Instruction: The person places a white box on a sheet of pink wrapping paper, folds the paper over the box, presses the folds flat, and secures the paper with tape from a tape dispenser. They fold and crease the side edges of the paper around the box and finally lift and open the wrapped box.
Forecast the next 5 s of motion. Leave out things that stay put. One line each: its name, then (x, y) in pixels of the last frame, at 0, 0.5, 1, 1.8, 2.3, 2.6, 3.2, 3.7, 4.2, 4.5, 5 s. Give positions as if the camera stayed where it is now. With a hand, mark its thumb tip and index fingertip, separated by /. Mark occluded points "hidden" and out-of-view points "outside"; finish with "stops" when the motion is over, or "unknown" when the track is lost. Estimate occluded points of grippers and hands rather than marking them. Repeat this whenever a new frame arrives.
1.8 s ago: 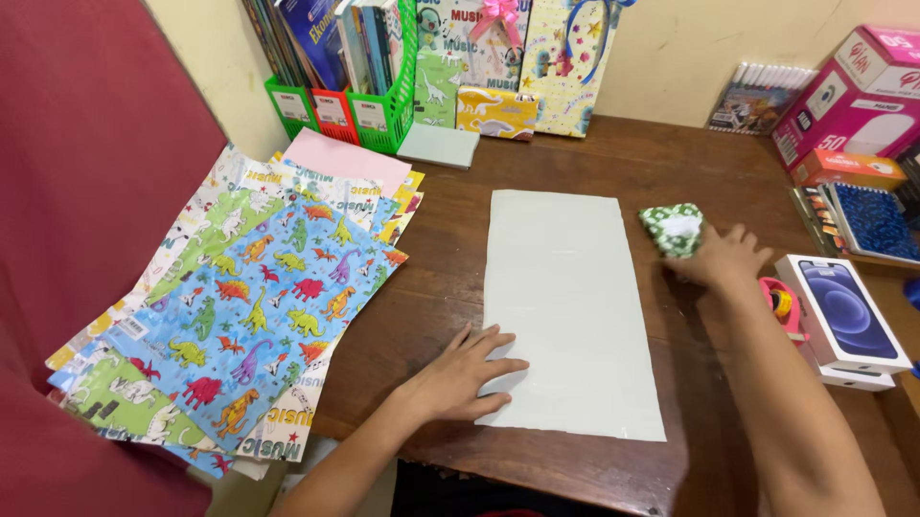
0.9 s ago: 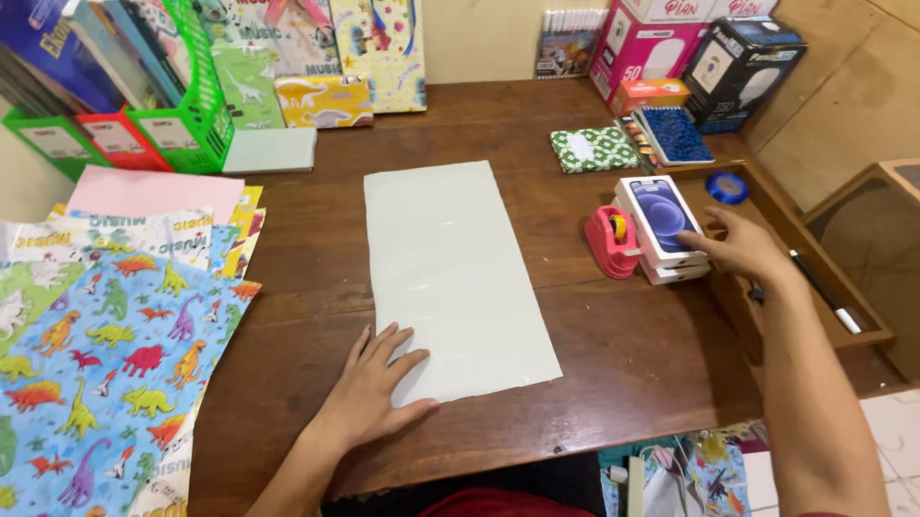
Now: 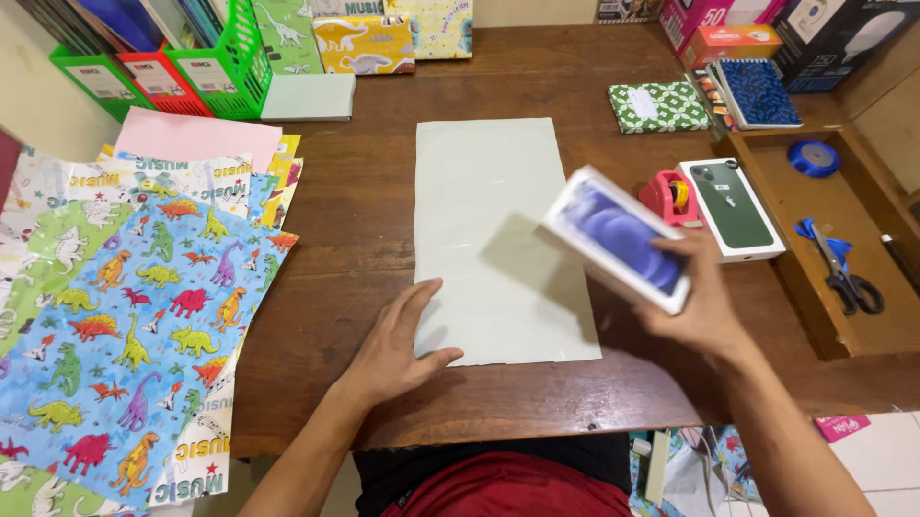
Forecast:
white box with blue phone picture: (618, 238) (512, 274) (524, 261) (527, 252) (548, 285) (544, 278) (546, 276) (557, 277) hidden hidden hidden
pink wrapping paper sheet with pale gray back: (497, 237) (497, 237) (497, 237) (526, 209) (537, 230) (535, 231) (537, 233) (548, 233) (554, 215) (536, 212) (525, 215)
left hand: (456, 354)/(434, 281) (463, 328)/(442, 258) (500, 310)/(506, 250) (497, 291)/(514, 241) (506, 343)/(498, 314) (503, 303)/(492, 285) (518, 295)/(521, 263) (540, 322)/(543, 278) (542, 254)/(535, 254) (511, 163)/(502, 179) (490, 188)/(478, 170)
right hand: (638, 310)/(657, 240) (570, 307)/(568, 230) (614, 271)/(612, 248) (585, 304)/(579, 293) (581, 313)/(601, 294) (581, 296)/(581, 243) (576, 282)/(574, 256) (582, 280)/(579, 254) (556, 271)/(552, 248) (540, 230)/(537, 214) (522, 226)/(516, 227)

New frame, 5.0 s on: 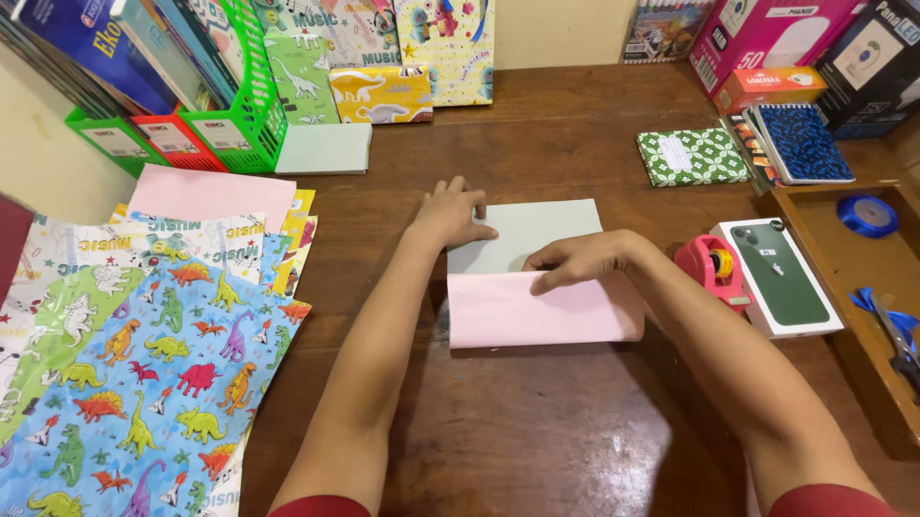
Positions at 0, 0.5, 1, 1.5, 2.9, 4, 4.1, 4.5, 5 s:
white box with blue phone picture: hidden hidden hidden hidden (596, 410) (602, 394) (604, 393) (596, 377) (595, 367)
pink wrapping paper sheet with pale gray back: (538, 277) (535, 278) (556, 314) (570, 329) (614, 376) (588, 339) (596, 345) (598, 339) (598, 336)
left hand: (496, 239)/(482, 216) (492, 227)/(487, 203) (508, 350)/(507, 335) (520, 357)/(518, 343) (577, 501)/(578, 425) (586, 431)/(576, 369) (587, 430)/(577, 366) (587, 414)/(573, 362) (584, 395)/(578, 354)
right hand: (534, 291)/(528, 287) (535, 287)/(525, 244) (640, 332)/(624, 318) (648, 377)/(640, 360) (632, 466)/(628, 427) (620, 310)/(623, 262) (631, 333)/(632, 291) (634, 398)/(624, 367) (637, 380)/(632, 358)

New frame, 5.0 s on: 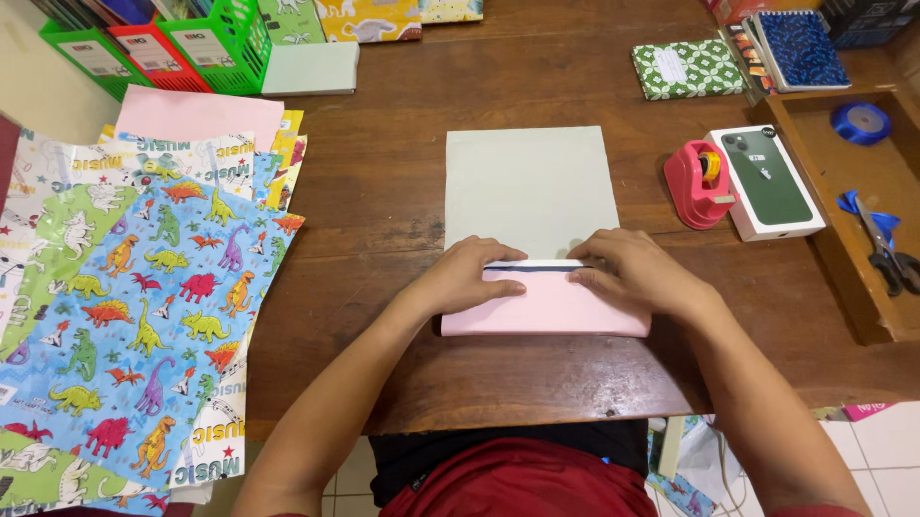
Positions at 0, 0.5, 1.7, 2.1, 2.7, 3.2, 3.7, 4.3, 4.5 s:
pink wrapping paper sheet with pale gray back: (535, 234) (537, 242) (538, 242) (531, 221) (526, 211) (526, 214) (526, 215) (523, 247) (524, 246)
left hand: (522, 294)/(521, 259) (519, 303)/(518, 269) (517, 286)/(525, 265) (463, 212)/(496, 217) (482, 241)/(451, 178) (511, 177)/(498, 132) (503, 157)/(504, 141) (499, 291)/(496, 272) (499, 287)/(502, 269)
right hand: (574, 278)/(572, 259) (555, 352)/(545, 321) (549, 342)/(532, 324) (546, 267)/(536, 243) (538, 289)/(499, 196) (536, 284)/(493, 206) (533, 292)/(498, 216) (576, 280)/(564, 258) (578, 278)/(566, 258)

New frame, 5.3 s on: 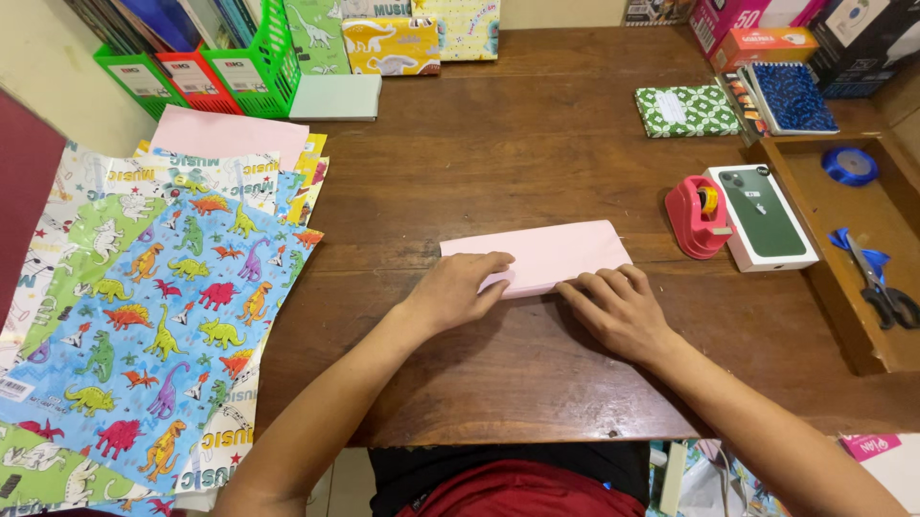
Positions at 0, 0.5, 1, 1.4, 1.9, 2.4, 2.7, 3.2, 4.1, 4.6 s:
white box with blue phone picture: hidden hidden hidden hidden hidden (565, 252) (532, 272) (548, 274) (554, 313) (554, 309)
pink wrapping paper sheet with pale gray back: (536, 258) (532, 247) (517, 233) (532, 246) (559, 279) (552, 251) (530, 249) (532, 247) (550, 279) (544, 277)
left hand: (508, 282)/(513, 260) (524, 302)/(527, 287) (505, 304)/(525, 207) (509, 313)/(555, 222) (531, 322)/(552, 232) (511, 231)/(513, 203) (500, 213)/(489, 176) (540, 294)/(524, 274) (542, 332)/(533, 307) (538, 333)/(528, 311)
right hand: (575, 304)/(562, 284) (567, 300)/(561, 279) (552, 295)/(528, 219) (554, 299)/(549, 227) (576, 305)/(575, 278) (589, 324)/(573, 293) (567, 326)/(550, 299) (557, 345)/(555, 305) (560, 261)/(550, 222) (580, 273)/(574, 233)

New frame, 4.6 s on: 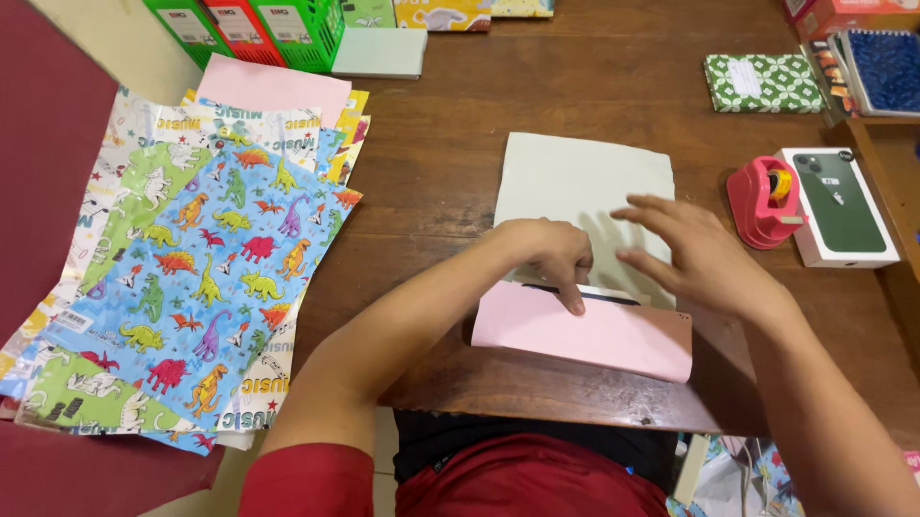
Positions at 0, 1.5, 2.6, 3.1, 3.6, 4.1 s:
white box with blue phone picture: (592, 293) (573, 287) stops
pink wrapping paper sheet with pale gray back: (585, 258) (577, 252) (571, 262) stops
left hand: (574, 315)/(564, 292) (555, 312)/(552, 286) (551, 315)/(546, 290) stops
right hand: (626, 259)/(622, 215) (602, 311)/(596, 284) (804, 219)/(797, 228) (828, 229)/(821, 239) (784, 234)/(777, 220) (791, 241)/(808, 206)

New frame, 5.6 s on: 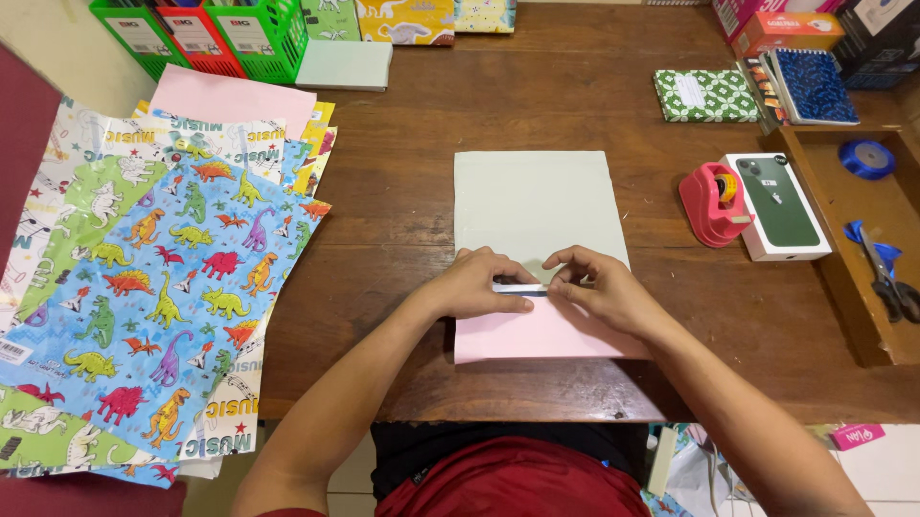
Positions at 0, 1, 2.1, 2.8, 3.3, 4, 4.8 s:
white box with blue phone picture: (523, 290) (530, 293) (543, 295) (539, 295) (565, 292) stops
left hand: (531, 314)/(532, 292) (526, 316)/(528, 295) (526, 318)/(521, 296) (529, 311)/(521, 291) (527, 295)/(526, 288) (528, 294)/(525, 292) (556, 319)/(534, 298)
right hand: (556, 290)/(548, 270) (545, 305)/(548, 264) (535, 296)/(545, 296) (539, 396)/(528, 303) (547, 368)/(537, 320) (555, 373)/(561, 316) (667, 349)/(668, 352)

